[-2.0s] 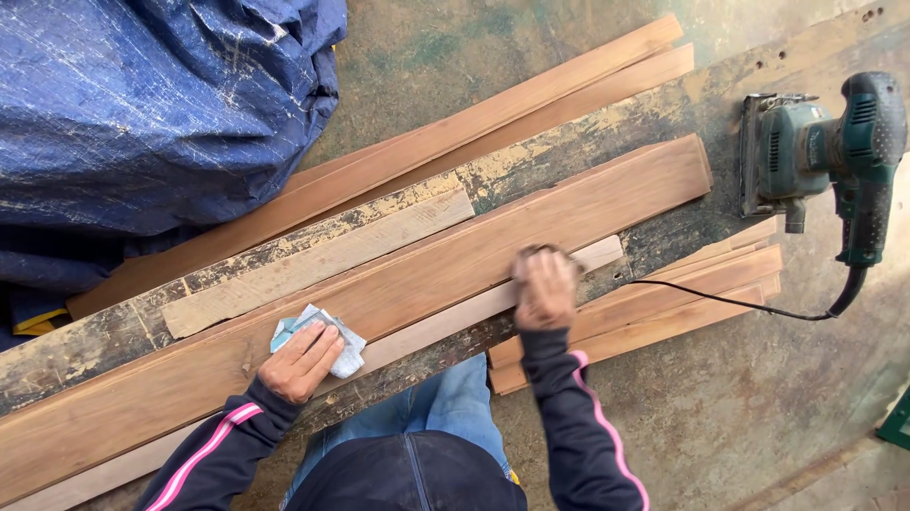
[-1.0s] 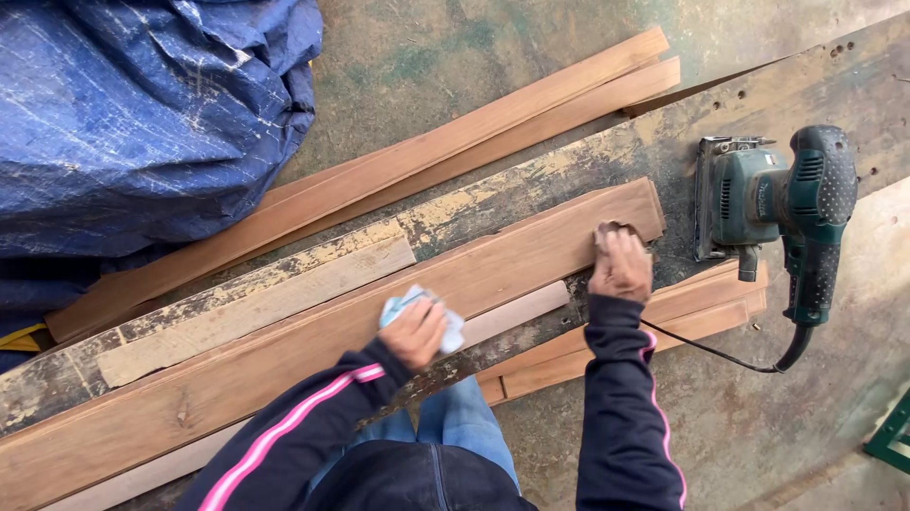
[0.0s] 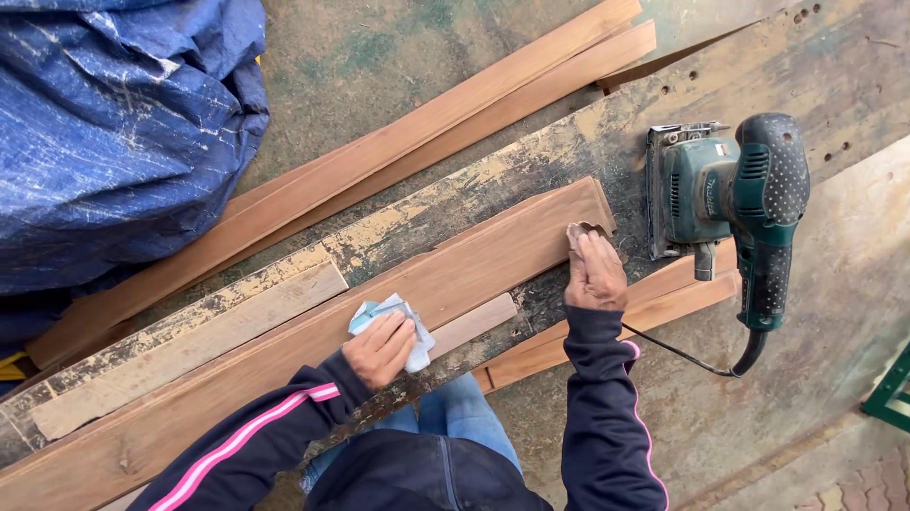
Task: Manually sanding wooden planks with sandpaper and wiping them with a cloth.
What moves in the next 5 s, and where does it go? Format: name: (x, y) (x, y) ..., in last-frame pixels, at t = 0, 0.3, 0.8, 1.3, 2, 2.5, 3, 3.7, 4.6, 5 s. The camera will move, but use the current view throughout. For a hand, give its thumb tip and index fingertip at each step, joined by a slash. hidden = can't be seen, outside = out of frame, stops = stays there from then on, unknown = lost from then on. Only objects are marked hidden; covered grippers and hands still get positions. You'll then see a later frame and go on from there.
light blue folded cloth: (391, 329) (523, 254) (565, 239) (551, 242) (244, 420) (103, 471) (74, 483) (74, 482) outside outside
brown folded sandpaper: (590, 243) (656, 302) (650, 358) (641, 352) (383, 367) (316, 386) (333, 352) (187, 443) (329, 361) (161, 418)
left hand: (411, 341)/(419, 325) (532, 274)/(535, 256) (575, 259)/(578, 240) (560, 258)/(567, 243) (259, 431)/(266, 412) (124, 480)/(128, 463) (86, 491)/(95, 473) (90, 490)/(97, 473) outside outside
right hand: (580, 252)/(587, 235) (654, 308)/(665, 289) (649, 366)/(657, 348) (641, 357)/(650, 340) (390, 373)/(376, 354) (302, 403)/(299, 383) (302, 360)/(309, 343) (183, 451)/(168, 437) (302, 362)/(309, 345) (155, 437)/(145, 418)

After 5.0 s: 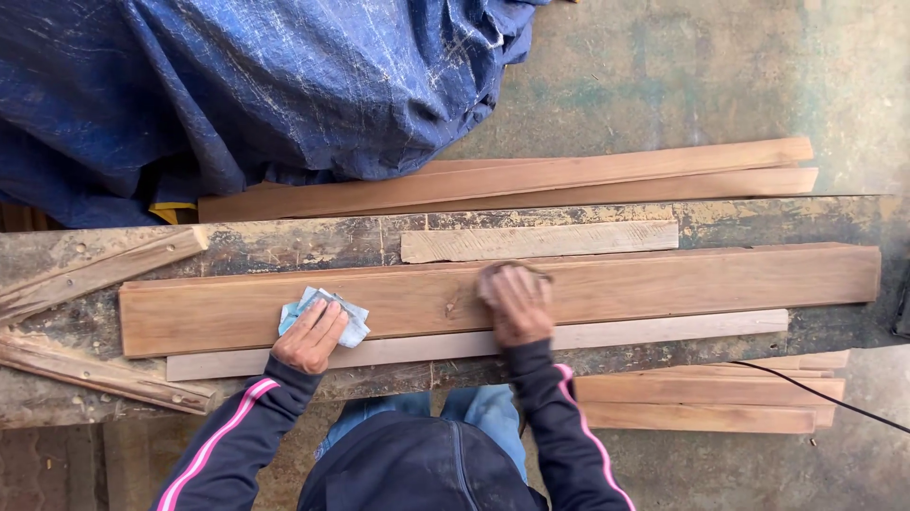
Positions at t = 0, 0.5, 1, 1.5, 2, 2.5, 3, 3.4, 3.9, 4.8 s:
light blue folded cloth: (324, 317) (320, 314) (423, 324) (602, 291) (627, 289) (675, 280) (425, 313) stops
brown folded sandpaper: (513, 281) (496, 301) (550, 303) (775, 269) (770, 267) (772, 271) (612, 265) (597, 264) (574, 261) (592, 283)
left hand: (330, 326)/(343, 312) (322, 324)/(338, 309) (428, 330)/(439, 316) (613, 305)/(617, 291) (632, 301)/(633, 285) (683, 286)/(680, 273) (434, 314)/(429, 298) stops
right hand: (496, 295)/(502, 276) (490, 311)/(496, 288) (544, 313)/(552, 289) (746, 278)/(759, 261) (744, 278)/(756, 262) (746, 279)/(757, 262) (622, 289)/(607, 268) (605, 284)/(577, 279) (580, 281)/(553, 277) (601, 302)/(577, 292)

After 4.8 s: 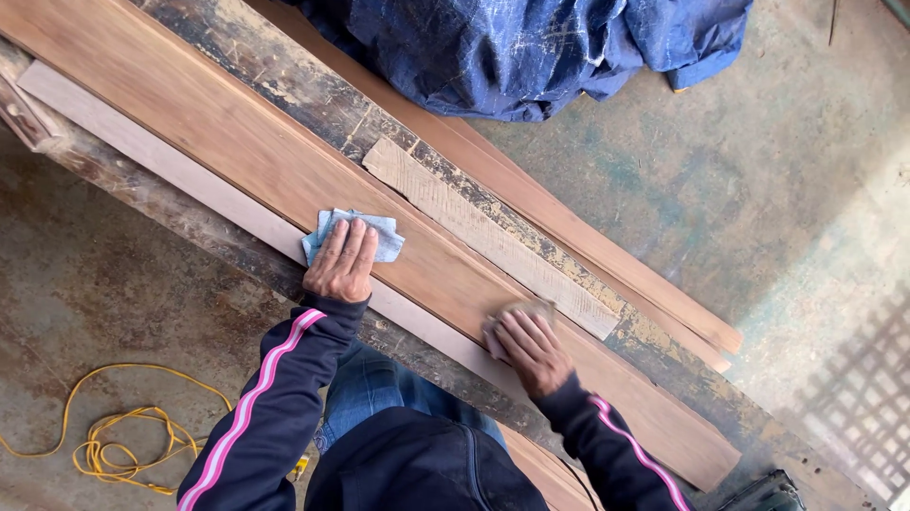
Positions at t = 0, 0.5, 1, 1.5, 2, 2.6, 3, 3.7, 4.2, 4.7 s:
light blue folded cloth: (353, 237) (353, 240) (351, 237) (357, 234) (356, 235) (346, 230) (345, 233) (520, 342) stops
brown folded sandpaper: (518, 326) (459, 297) (475, 325) (550, 380) (620, 428) (600, 397) (676, 446) (735, 469) (718, 464) (674, 437)
left hand: (364, 246)/(372, 227) (361, 249)/(371, 231) (359, 245)/(369, 229) (366, 243)/(374, 223) (367, 244)/(372, 223) (357, 240)/(364, 219) (353, 244)/(364, 223) (524, 353)/(538, 340) stops
right hand: (511, 348)/(499, 324) (457, 330)/(448, 298) (456, 342)/(469, 319) (522, 375)/(531, 359) (590, 409)/(601, 396) (570, 394)/(582, 376) (649, 436)/(663, 423) (702, 444)/(723, 440) (689, 449)/(708, 443) (649, 434)/(668, 424)

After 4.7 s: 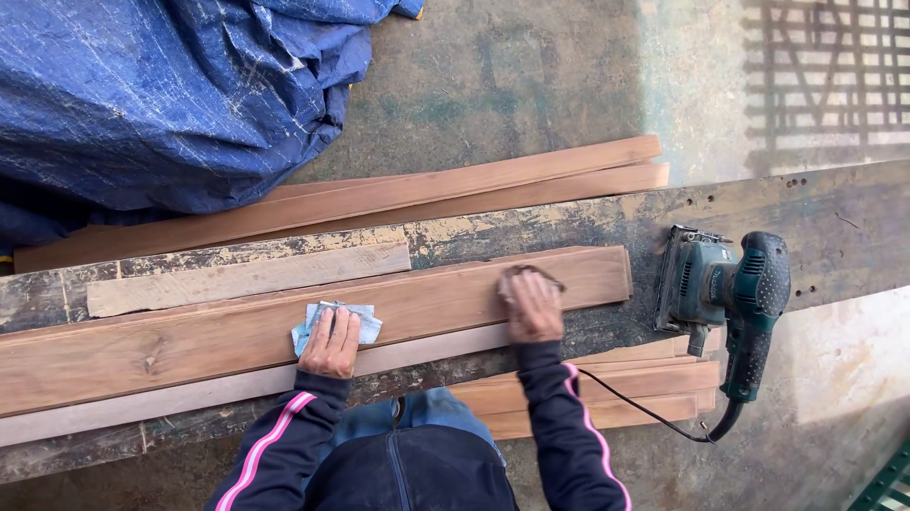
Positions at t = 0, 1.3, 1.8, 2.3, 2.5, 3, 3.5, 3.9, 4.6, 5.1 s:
light blue folded cloth: (336, 326) (333, 325) (331, 328) (280, 351) (189, 369) outside outside (166, 390) outside outside
brown folded sandpaper: (530, 284) (478, 307) (475, 306) (401, 319) (372, 324) outside outside (225, 342) outside outside
left hand: (350, 335)/(354, 316) (348, 332)/(351, 314) (347, 334)/(349, 316) (299, 352)/(291, 337) (213, 369)/(201, 355) outside outside (173, 382)/(160, 372) outside outside
right hand: (511, 299)/(518, 278) (476, 318)/(484, 297) (461, 323)/(472, 302) unknown

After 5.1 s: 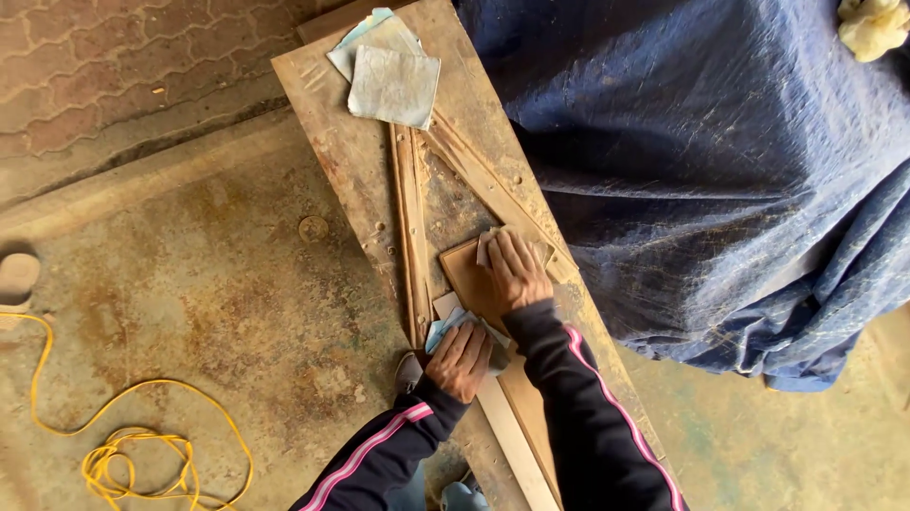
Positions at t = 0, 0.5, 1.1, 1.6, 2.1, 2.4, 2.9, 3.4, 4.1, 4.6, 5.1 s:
light blue folded cloth: (468, 341) (465, 344) (460, 347) (463, 342) (466, 348) (461, 366) (465, 380) (458, 387) (462, 274) stops
brown folded sandpaper: (513, 248) (516, 262) (512, 282) outside (517, 281) (515, 331) (464, 259) (460, 266) (576, 504) (535, 422) (531, 407)
left hand: (483, 357)/(485, 336) (481, 361)/(485, 342) (478, 363)/(482, 344) (473, 355)/(481, 337) (487, 364)/(490, 346) (482, 378)/(482, 360) (486, 412)/(490, 388) (484, 415)/(487, 395) (468, 278)/(474, 269) stops
right hand: (494, 276)/(495, 247) (493, 284)/(498, 254) (494, 310)/(496, 280) outside (504, 307)/(497, 284) (501, 354)/(492, 328) (450, 294)/(444, 264) (446, 290)/(444, 259) outside/(560, 493) (522, 446)/(514, 415) (515, 432)/(507, 402)

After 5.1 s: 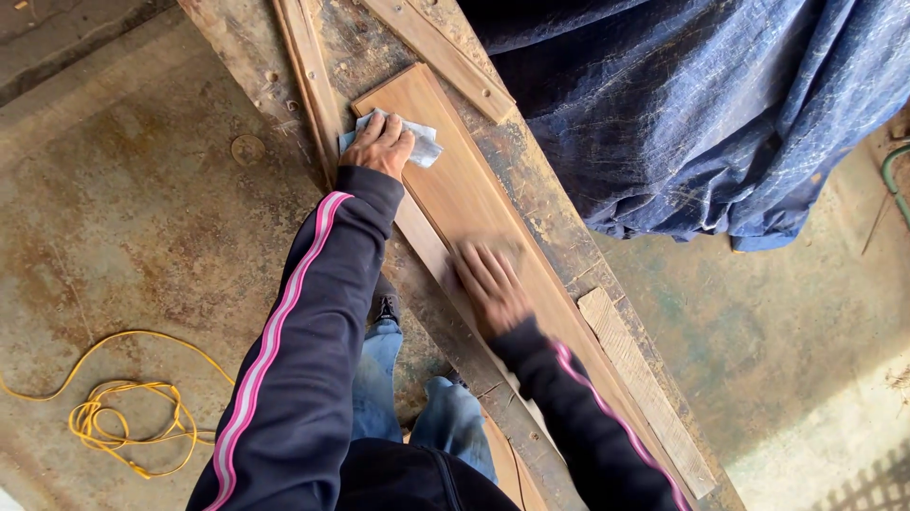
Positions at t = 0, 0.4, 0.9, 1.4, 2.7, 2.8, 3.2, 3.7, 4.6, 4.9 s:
light blue folded cloth: (391, 141) (388, 134) (391, 139) (393, 141) (388, 141) (386, 143) (388, 161) (413, 243) (389, 238) (391, 235)
brown folded sandpaper: (485, 260) (541, 342) (465, 194) (586, 384) (585, 354) (544, 299) (519, 265) (432, 103) (397, 117) (387, 101)
left hand: (398, 145)/(407, 128) (396, 146)/(405, 126) (394, 150)/(404, 128) (399, 154)/(410, 131) (392, 157)/(402, 134) (392, 157)/(402, 134) (399, 172)/(406, 154) (430, 251)/(435, 231) stops
right hand: (472, 288)/(458, 257) (522, 361)/(518, 334) (451, 229)/(445, 195) (570, 400)/(568, 370) (553, 350)/(569, 330) (520, 306)/(537, 284) (496, 276)/(504, 244) (415, 131)/(410, 91) (388, 145)/(373, 102) (377, 136)/(363, 93)

